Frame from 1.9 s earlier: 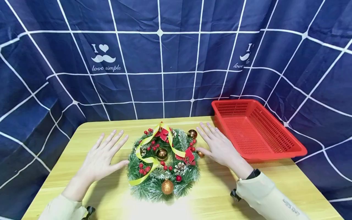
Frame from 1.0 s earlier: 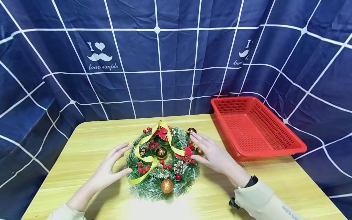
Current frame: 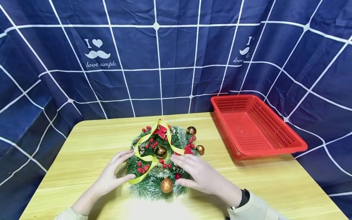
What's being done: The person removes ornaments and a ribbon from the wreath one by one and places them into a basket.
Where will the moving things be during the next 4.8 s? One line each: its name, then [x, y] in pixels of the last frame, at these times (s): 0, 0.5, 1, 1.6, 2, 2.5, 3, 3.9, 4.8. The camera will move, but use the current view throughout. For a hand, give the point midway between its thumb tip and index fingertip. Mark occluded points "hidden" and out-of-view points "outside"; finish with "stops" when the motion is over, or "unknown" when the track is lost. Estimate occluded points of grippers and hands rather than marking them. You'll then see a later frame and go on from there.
glittery copper ball ornament: [167, 185] [167, 185] [167, 185] [166, 186] [167, 185] [170, 184] [171, 183] [174, 180] [176, 172]
right hand: [178, 171] [174, 184] [172, 190] [171, 189] [172, 188] [175, 186] [176, 186] [179, 182] [183, 174]

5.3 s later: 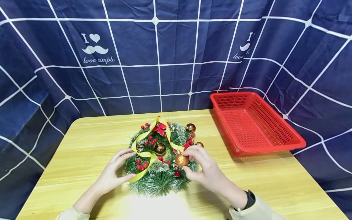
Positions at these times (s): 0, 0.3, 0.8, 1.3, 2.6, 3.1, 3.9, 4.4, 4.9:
glittery copper ball ornament: [181, 160] [188, 152] [197, 147] [212, 139] [233, 134] [242, 132] [248, 134] [246, 144] hidden
right hand: [188, 162] [195, 154] [204, 148] [220, 140] [242, 137] [251, 134] [257, 135] [258, 135] [244, 134]

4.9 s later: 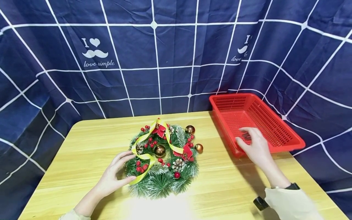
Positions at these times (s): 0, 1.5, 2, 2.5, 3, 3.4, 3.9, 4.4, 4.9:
shiny bronze ball ornament: [159, 150] [159, 150] [159, 150] [158, 150] [159, 149] [159, 146] [161, 144] [165, 141] [175, 132]
right hand: [243, 135] [159, 146] [160, 147] [163, 152] [163, 150] [163, 147] [165, 145] [168, 141] [180, 131]

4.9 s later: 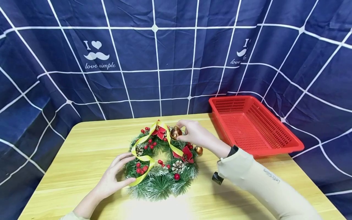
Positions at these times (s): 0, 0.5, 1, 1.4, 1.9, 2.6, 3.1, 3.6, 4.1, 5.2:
shiny bronze ball ornament: [176, 133] [191, 127] [208, 124] [217, 125] [233, 124] [246, 130] [248, 134] [268, 136] stops
right hand: [181, 133] [198, 127] [216, 123] [225, 124] [240, 122] [252, 128] [253, 131] [252, 131] [236, 129] [204, 149]

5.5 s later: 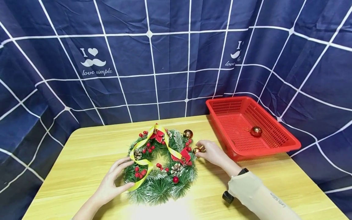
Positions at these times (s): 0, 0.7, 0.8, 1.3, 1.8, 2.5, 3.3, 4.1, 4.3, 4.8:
small gold ball ornament: [197, 152] [197, 150] [197, 149] [198, 144] [200, 142] [202, 146] [201, 137] [199, 143] stops
right hand: [201, 151] [202, 151] [203, 150] [203, 145] [204, 142] [206, 147] [204, 138] [197, 145] stops

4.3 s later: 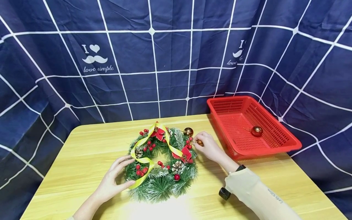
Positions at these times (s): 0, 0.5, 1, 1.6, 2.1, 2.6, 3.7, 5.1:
right hand: [198, 145] [200, 145] [200, 141] [197, 140] [196, 138] [196, 138] [200, 138] [203, 137]

